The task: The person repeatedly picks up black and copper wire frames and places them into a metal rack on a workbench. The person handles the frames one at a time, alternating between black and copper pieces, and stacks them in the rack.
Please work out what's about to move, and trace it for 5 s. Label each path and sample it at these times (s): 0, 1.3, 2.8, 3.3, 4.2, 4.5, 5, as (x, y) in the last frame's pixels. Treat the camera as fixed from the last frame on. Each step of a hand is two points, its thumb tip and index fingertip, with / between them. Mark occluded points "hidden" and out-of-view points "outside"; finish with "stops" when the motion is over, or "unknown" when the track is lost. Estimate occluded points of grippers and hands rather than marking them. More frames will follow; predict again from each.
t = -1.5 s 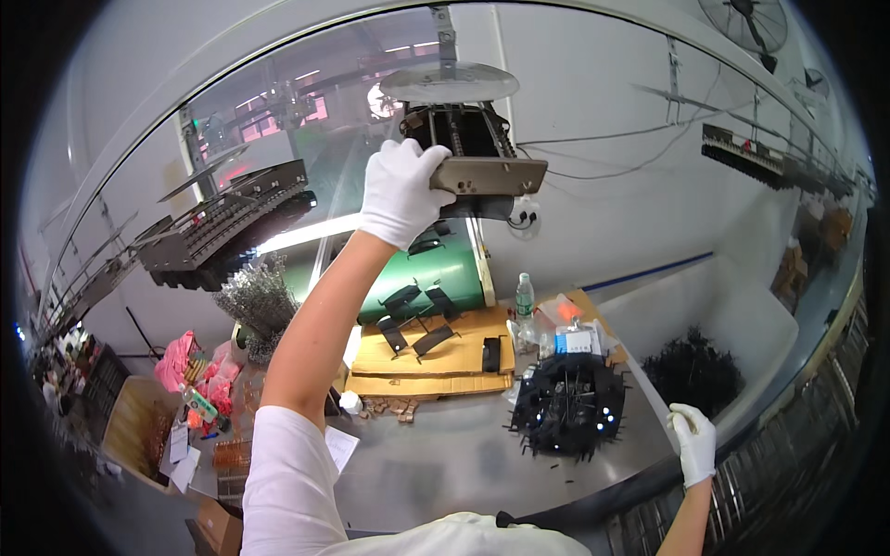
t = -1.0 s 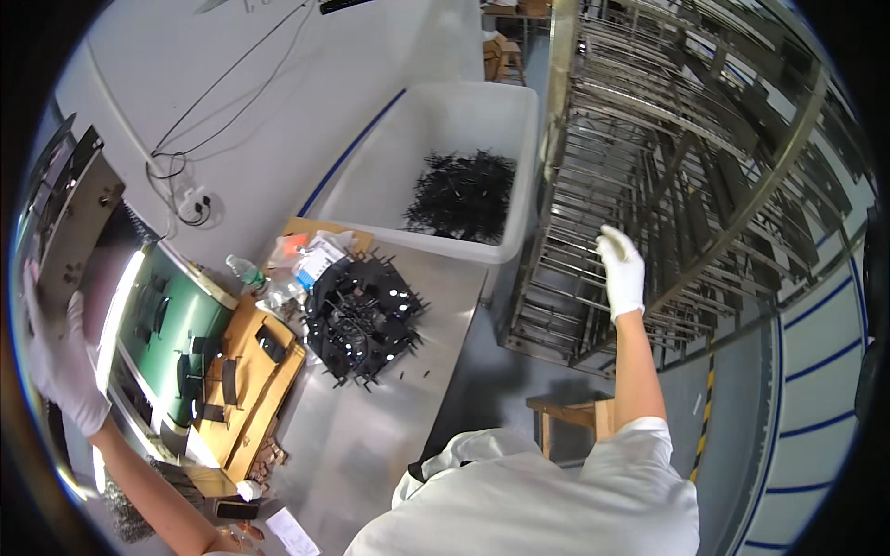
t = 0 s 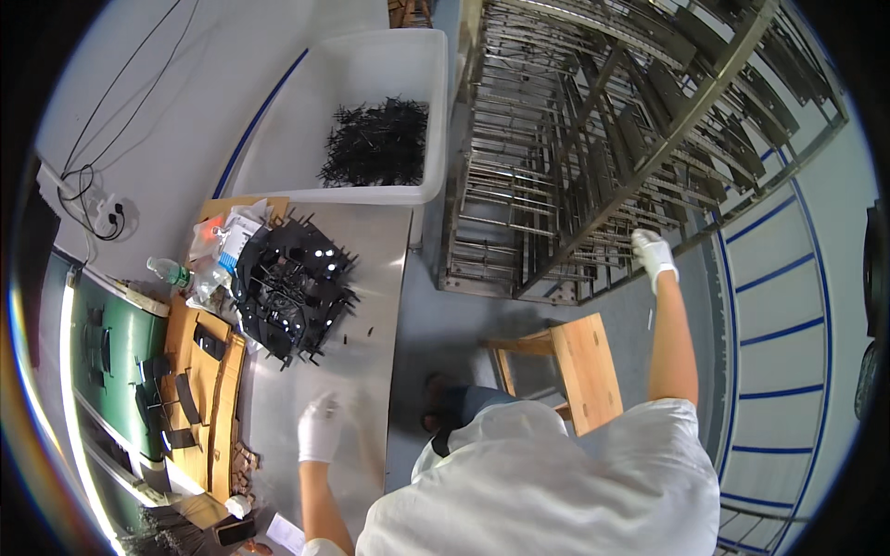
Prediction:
slotted metal rack for black lenses: hidden (492, 292) (305, 465) (303, 472) stops
black cross-shaped lens frame: (167, 403) hidden (176, 422) (237, 534) outside outside outside
black visor lens: hidden hidden (210, 408) (279, 483) (304, 486) stops
left hand: (336, 409)/(334, 398) (382, 388)/(381, 389) (349, 484)/(312, 469) (260, 495)/(240, 486) outside outside outside
right hand: (633, 233)/(631, 233) (500, 302)/(499, 293) (224, 407)/(195, 401) (286, 478)/(267, 493) (297, 495)/(316, 492) (314, 506)/(318, 497) (313, 500)/(314, 489)

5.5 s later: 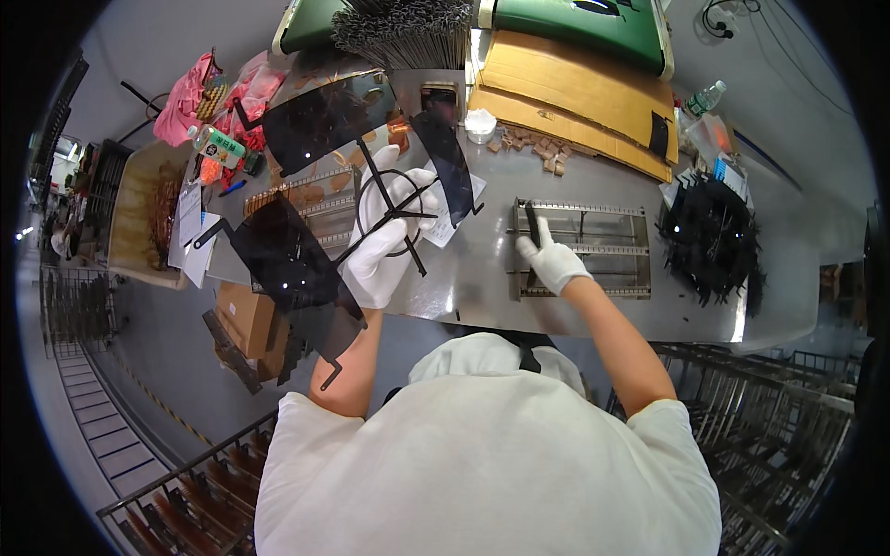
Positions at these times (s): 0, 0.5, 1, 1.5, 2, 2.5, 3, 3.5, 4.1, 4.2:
black cross-shaped lens frame: (391, 213) (426, 270) (388, 255) (464, 310) (426, 292) (489, 347) hidden hidden hidden hidden
black visor lens: (445, 164) (517, 285) (541, 241) (547, 239) (558, 237) (558, 237) (558, 237) hidden hidden hidden
black visor lens: (328, 120) (421, 143) (389, 141) (515, 225) (542, 234) (573, 234) (573, 234) hidden hidden hidden
black visor lens: (296, 275) (303, 262) (272, 253) (387, 216) (342, 210) (497, 256) (547, 235) hidden hidden hidden
slotted metal rack with amber lenses: (306, 215) (306, 215) (306, 215) (306, 215) (306, 215) (306, 215) (306, 215) (306, 215) (262, 235) (267, 233)
left hand: (399, 222)/(392, 152) (417, 273)/(465, 226) (349, 254)/(416, 210) (442, 256)/(508, 291) (371, 234)/(468, 294) (528, 310)/(525, 323) (159, 297)/(166, 264) (227, 282)/(240, 261) (323, 287)/(317, 274) (325, 288)/(322, 276)
right hand: (518, 248)/(541, 224) (505, 297)/(471, 248) (535, 237)/(534, 237) (509, 276)/(514, 212) (530, 239)/(530, 247) (522, 292)/(503, 222) (542, 230)/(528, 246) (524, 240)/(559, 207) (350, 175)/(349, 168) (341, 170)/(341, 164)

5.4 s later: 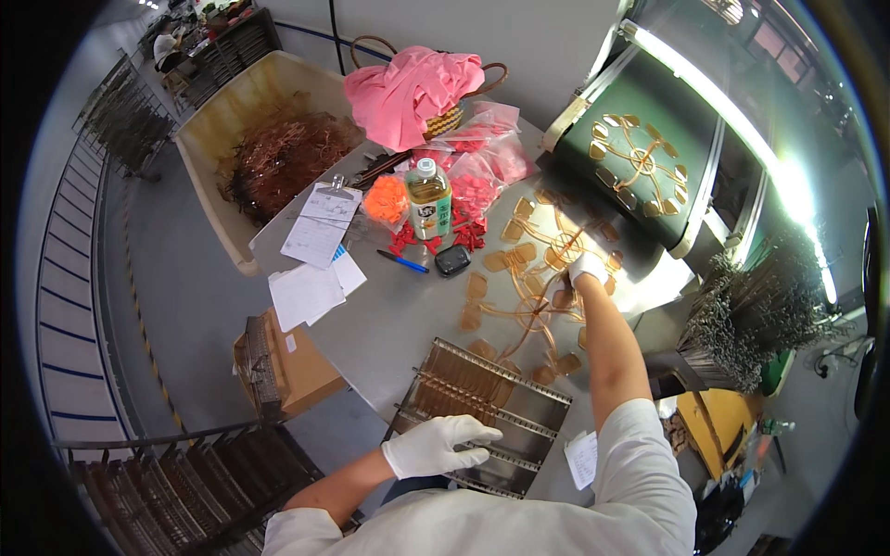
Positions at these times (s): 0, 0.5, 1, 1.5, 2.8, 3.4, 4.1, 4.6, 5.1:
copper-colored spoked lens frame: (567, 250) (494, 335) (295, 369) (479, 379) (562, 380) (505, 445) (431, 500) (381, 430) (89, 182)
copper-colored spoked lens frame: (533, 314) (533, 314) (543, 295) (521, 441) (567, 424) (510, 460) outside (391, 464) (80, 213)
stack of amber lenses: hidden hidden hidden hidden (498, 531) outside outside (534, 508) (552, 517)
left hand: (484, 457)/(496, 434) (476, 338)/(479, 286) (272, 358)/(282, 294) (484, 373)/(512, 329) (550, 428)/(565, 362) (459, 457)/(516, 455) outside/(490, 484) (372, 405)/(422, 404) (143, 218)/(133, 215)
right hand: (574, 261)/(581, 261) (540, 354)/(536, 344) (553, 289)/(550, 294) (520, 476)/(520, 464) (454, 528)/(469, 488) (657, 520)/(562, 496) (551, 543)/(523, 550) (555, 482)/(553, 477) (531, 507)/(526, 489)

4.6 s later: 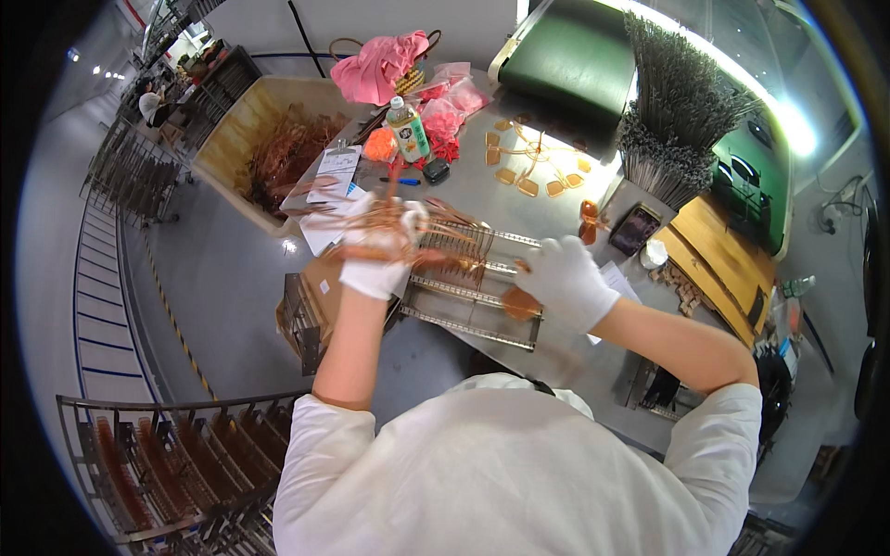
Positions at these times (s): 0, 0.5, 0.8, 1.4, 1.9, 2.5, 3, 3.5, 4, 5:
copper-colored spoked lens frame: (382, 234) (167, 141) hidden hidden hidden hidden hidden hidden hidden hidden
copper-colored spoked lens frame: (387, 238) (172, 146) hidden hidden hidden hidden hidden hidden hidden hidden
stack of amber lenses: (523, 300) (552, 324) (523, 291) (491, 289) (501, 258) (494, 268) (509, 269) (508, 266) (508, 262) hidden
copper-colored spoked lens frame: (537, 156) (537, 156) (537, 156) (537, 156) (537, 156) (537, 156) (537, 156) (537, 156) (543, 172) (505, 246)
left hand: (370, 194)/(402, 192) (222, 140)/(209, 149) (509, 311)/(519, 283) (499, 330)/(513, 308) (473, 276)/(471, 248) (468, 262)/(473, 226) (506, 286)/(519, 239) (531, 286)/(545, 245) (469, 269)/(468, 231) (453, 251)/(456, 236)
right hand: (540, 282)/(537, 277) (533, 325)/(526, 313) (499, 315)/(537, 265) (484, 354)/(471, 297) (501, 278)/(510, 249) (495, 298)/(494, 260) (514, 307)/(514, 257) (551, 233)/(555, 223) (544, 154)/(549, 158) (559, 262)/(561, 248)

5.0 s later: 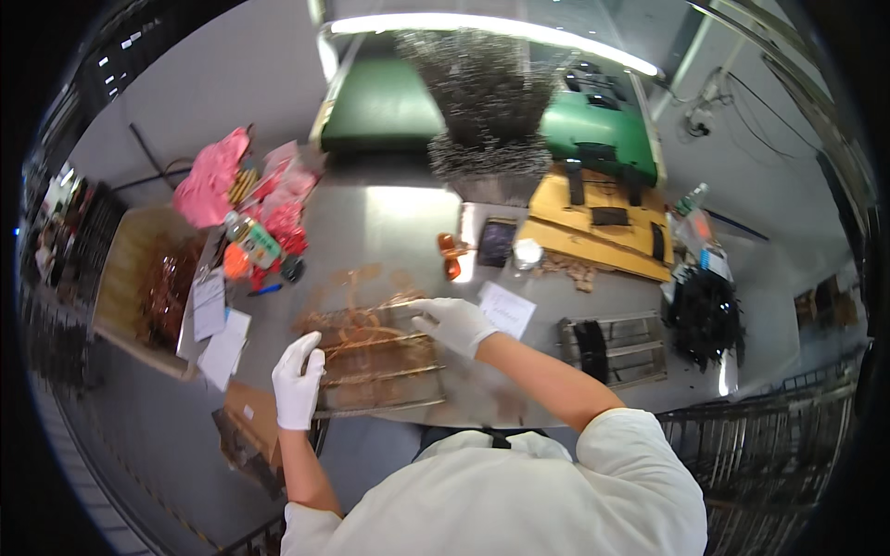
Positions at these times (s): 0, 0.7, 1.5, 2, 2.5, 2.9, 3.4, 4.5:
copper-colored spoked lens frame: (364, 327) (391, 334) stops
black cross-shaped lens frame: (604, 185) (614, 190) (713, 308) (660, 350) (707, 344) (707, 363) (735, 371) (691, 394)
black visor lens: hidden (606, 226) (600, 290) (592, 340) (595, 351) (595, 351) (595, 351) hidden
black visor lens: hidden hidden hidden (546, 280) (609, 295) (606, 337) (581, 341) (717, 371)
black visor lens: hidden hidden hidden (523, 275) (589, 272) (579, 282) (601, 305) (576, 315)
black visor lens: hidden hidden hidden (526, 437) (576, 410) (546, 423) (571, 434) (536, 451)
left hand: (320, 353)/(317, 338) (565, 387)/(559, 377) (672, 321)/(691, 284) (566, 343)/(546, 290) (630, 350)/(615, 302) (577, 389)/(581, 322) (606, 398)/(603, 341) (584, 383)/(586, 332)
right hand: (423, 315)/(420, 300) (589, 244)/(596, 214) (637, 345)/(637, 308) (592, 347)/(578, 343) (608, 359)/(638, 300) (619, 338)/(600, 334) (590, 344)/(581, 335) (770, 332)/(769, 317)

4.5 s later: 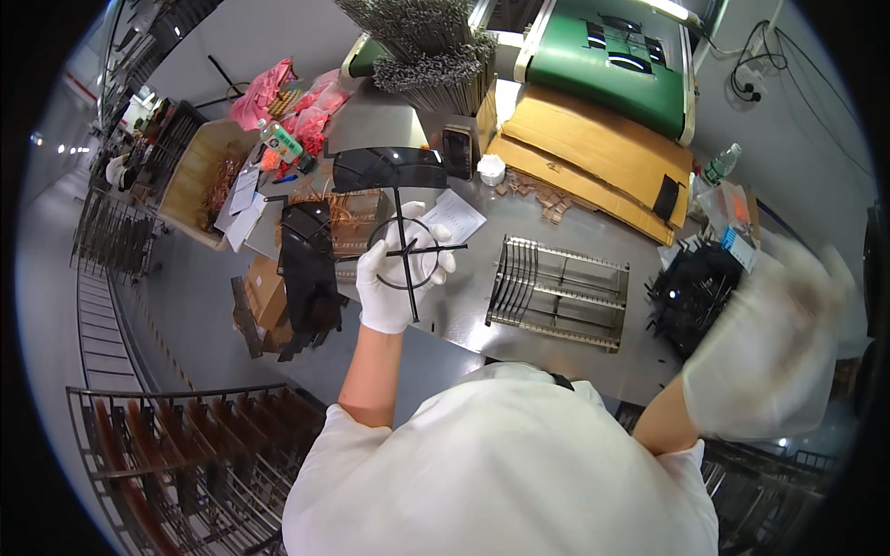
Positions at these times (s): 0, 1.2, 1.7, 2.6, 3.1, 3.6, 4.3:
black cross-shaped lens frame: (406, 253) (425, 311) (466, 329) hidden hidden hidden hidden
black visor lens: (389, 170) (545, 273) hidden hidden hidden hidden hidden
black visor lens: (309, 271) (356, 234) (467, 235) (553, 279) hidden hidden hidden
black cross-shaped lens frame: hidden (707, 306) (707, 306) (707, 306) (707, 306) (708, 300) (727, 270)
left hand: (379, 235)/(426, 202) (382, 261)/(465, 304) (481, 290)/(488, 346) (252, 176)/(275, 160) (568, 300)/(571, 252) (563, 298)/(567, 253) (574, 290)/(574, 240)
right hand: (684, 274)/(686, 244) (532, 272)/(532, 277) (524, 284)/(534, 221) (535, 280)/(547, 274) (670, 313)/(692, 296) (680, 359)/(703, 324) (698, 335)/(716, 306)

